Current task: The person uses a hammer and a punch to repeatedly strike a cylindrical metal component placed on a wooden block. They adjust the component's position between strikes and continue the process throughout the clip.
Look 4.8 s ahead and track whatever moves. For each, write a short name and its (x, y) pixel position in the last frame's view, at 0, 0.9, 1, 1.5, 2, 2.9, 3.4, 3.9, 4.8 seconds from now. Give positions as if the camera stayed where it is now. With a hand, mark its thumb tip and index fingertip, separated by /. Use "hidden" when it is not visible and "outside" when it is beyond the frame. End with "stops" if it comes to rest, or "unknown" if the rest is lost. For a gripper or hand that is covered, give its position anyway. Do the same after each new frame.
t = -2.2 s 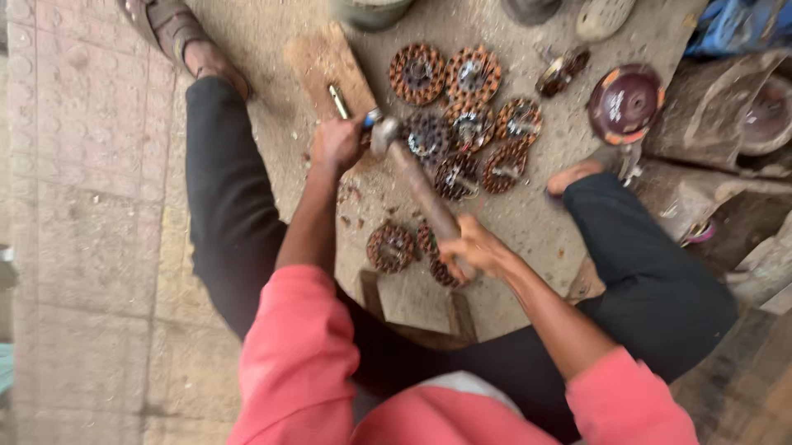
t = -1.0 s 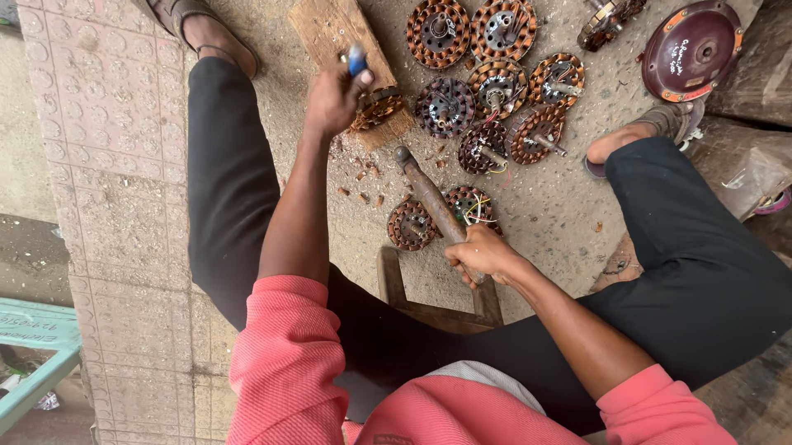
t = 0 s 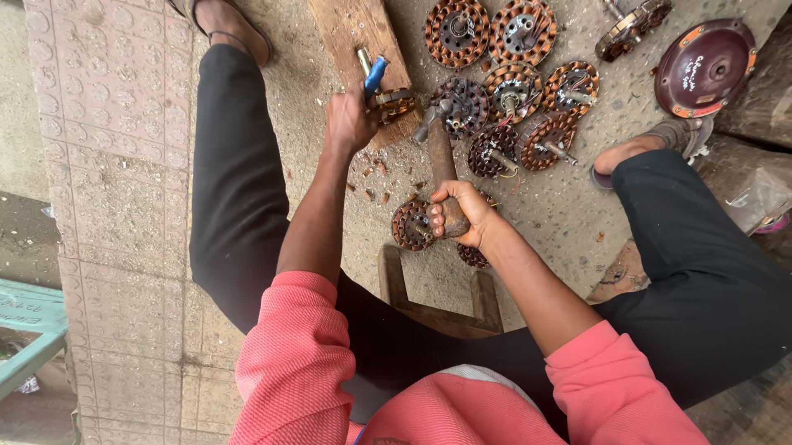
wooden-handled hammer: (442, 161) (438, 160) (438, 162) (471, 104) (562, 102) (490, 160) (430, 150) (447, 161) (497, 132)
blue-handled metal punch: (372, 82) (379, 73) (381, 78) (378, 88) (380, 94) (372, 80) (374, 99) (377, 98) (378, 86)
left hand: (373, 102)/(368, 98) (389, 83)/(388, 77) (388, 82)/(387, 77) (384, 95)/(382, 88) (390, 104)/(383, 86) (379, 87)/(374, 88) (382, 104)/(380, 83) (380, 106)/(384, 83) (380, 90)/(377, 80)
right hand: (435, 194)/(440, 196) (430, 198)/(435, 201) (430, 199)/(435, 202) (480, 233)/(483, 213) (485, 251)/(496, 228) (503, 242)/(507, 235) (440, 213)/(450, 210) (459, 232)/(462, 225) (519, 242)/(519, 232)

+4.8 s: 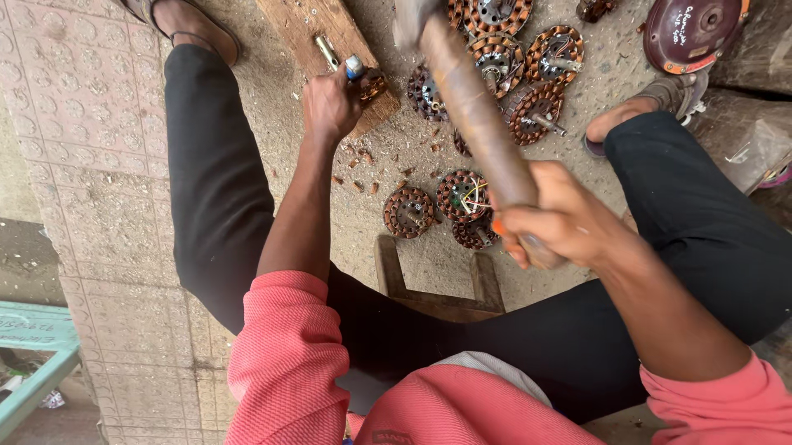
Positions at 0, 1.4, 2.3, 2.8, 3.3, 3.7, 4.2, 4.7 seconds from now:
wooden-handled hammer: (473, 111) (428, 149) (440, 170) (436, 159) (399, 130) (427, 143) (466, 90) (457, 144)
blue-handled metal punch: (354, 74) (345, 79) (333, 57) (346, 69) (347, 77) (365, 67) (357, 61) (349, 67)
copper-wound stator with metal shaft: (365, 89) (365, 89) (362, 96) (346, 91) stops
left hand: (356, 79)/(352, 68) (353, 90)/(345, 78) (353, 64)/(349, 62) (349, 67)/(352, 65) (362, 80)/(360, 55) (365, 77)/(365, 52) (365, 72)/(359, 46) (356, 80)/(352, 56)
right hand: (505, 224)/(504, 214) (453, 217)/(443, 195) (448, 216)/(450, 216) (450, 215)/(456, 213) (436, 205)/(448, 196) (430, 213)/(439, 193) (476, 212)/(475, 195) (483, 218)/(483, 208)

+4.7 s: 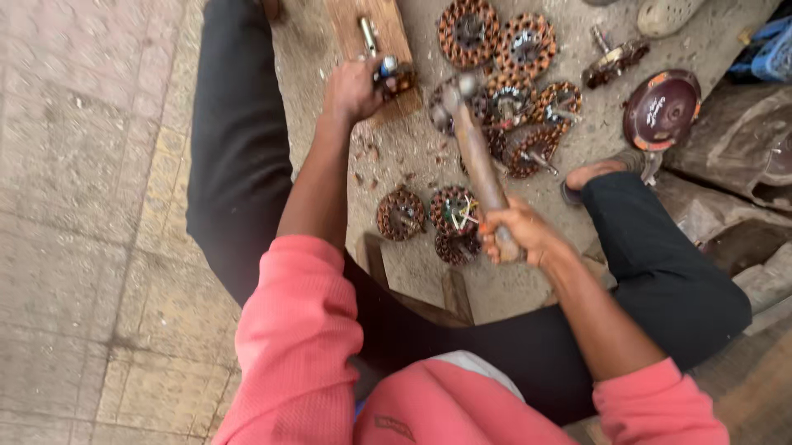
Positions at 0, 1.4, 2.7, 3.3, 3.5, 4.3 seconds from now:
wooden-handled hammer: (478, 161) (524, 119) (506, 110) (444, 135) (460, 135) (435, 128)
left hand: (387, 83)/(389, 61) (397, 73)/(396, 70) (383, 85)/(391, 72) (389, 89)/(381, 76) (383, 82)/(373, 73) (386, 69)/(381, 66)
right hand: (489, 230)/(487, 222) (526, 250)/(522, 238) (472, 208)/(477, 200) (452, 207)/(456, 205) (468, 211)/(471, 209) (431, 190)/(435, 192)

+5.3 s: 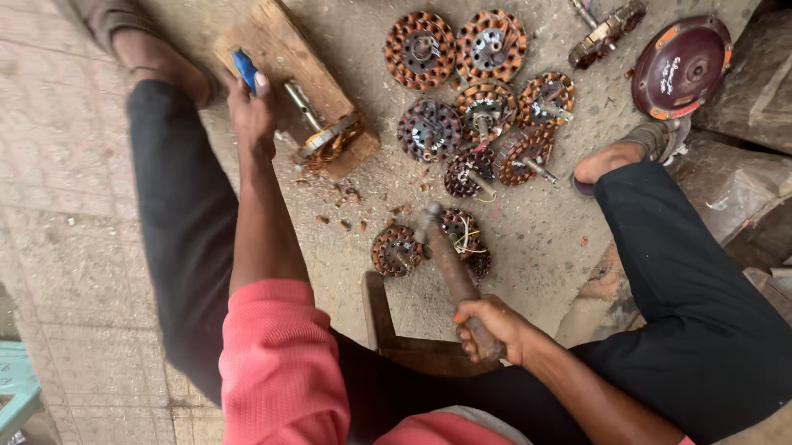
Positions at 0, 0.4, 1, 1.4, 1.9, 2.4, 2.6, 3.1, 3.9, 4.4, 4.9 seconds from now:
wooden-handled hammer: (455, 277) (451, 244) (352, 229) (403, 239) (430, 262) (378, 214) (439, 248) (444, 256) (449, 233) (455, 250) (436, 217)
blue-handled metal punch: (247, 74) (316, 72) (343, 82) (364, 87) (347, 90) (362, 96) (365, 94) (364, 102) (358, 91) (365, 97) (371, 113)
copper-wound stator with metal shaft: (328, 140) (361, 129) (381, 148) (383, 131) (373, 124) (366, 131) (370, 130) (373, 122) stops
wooden block: (297, 89) (343, 66) (357, 96) stops
left hand: (261, 74)/(255, 78) (325, 79)/(307, 64) (356, 98)/(347, 97) (371, 111)/(353, 109) (353, 118)/(345, 110) (365, 105)/(368, 99) (377, 97)/(371, 98) (365, 102)/(367, 100) (364, 101)/(365, 103) (363, 104)/(369, 84) (375, 113)/(377, 95)
right hand: (456, 311)/(462, 317) (453, 292)/(460, 296) (395, 260)/(392, 246) (421, 277)/(435, 271) (438, 307)/(449, 304) (417, 250)/(417, 231) (452, 288)/(467, 289) (448, 293)/(461, 288) (448, 289)/(454, 281) (449, 290)/(458, 266) (442, 287)/(444, 271)

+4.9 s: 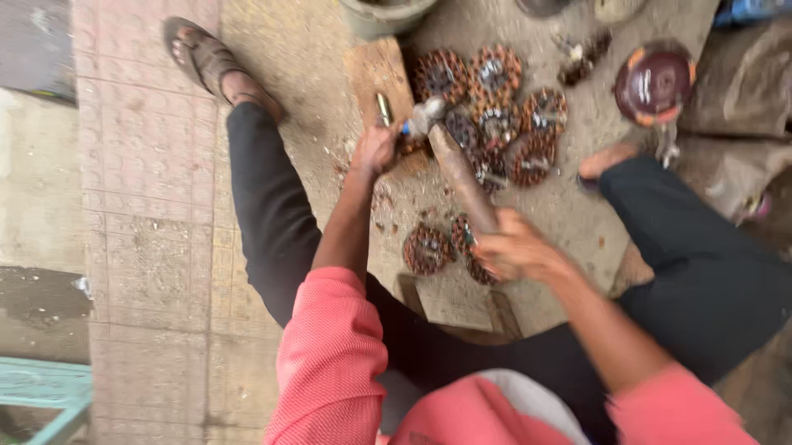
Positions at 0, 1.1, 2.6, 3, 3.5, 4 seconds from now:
wooden-handled hammer: (463, 183) (473, 208) (471, 159) (491, 152) (448, 167) (449, 175)
blue-handled metal punch: (403, 130) (377, 98) (400, 122) (402, 121) (393, 120) (393, 126)
left hand: (407, 129)/(408, 115) (393, 110)/(391, 112) (399, 133)/(400, 111) (398, 132)/(398, 116) (399, 123)/(398, 110) (392, 126)/(392, 120)
right hand: (471, 243)/(473, 231) (472, 253)/(476, 251) (464, 212)/(470, 207) (474, 212)/(483, 205) (458, 228)/(461, 221) (458, 231)/(462, 222)

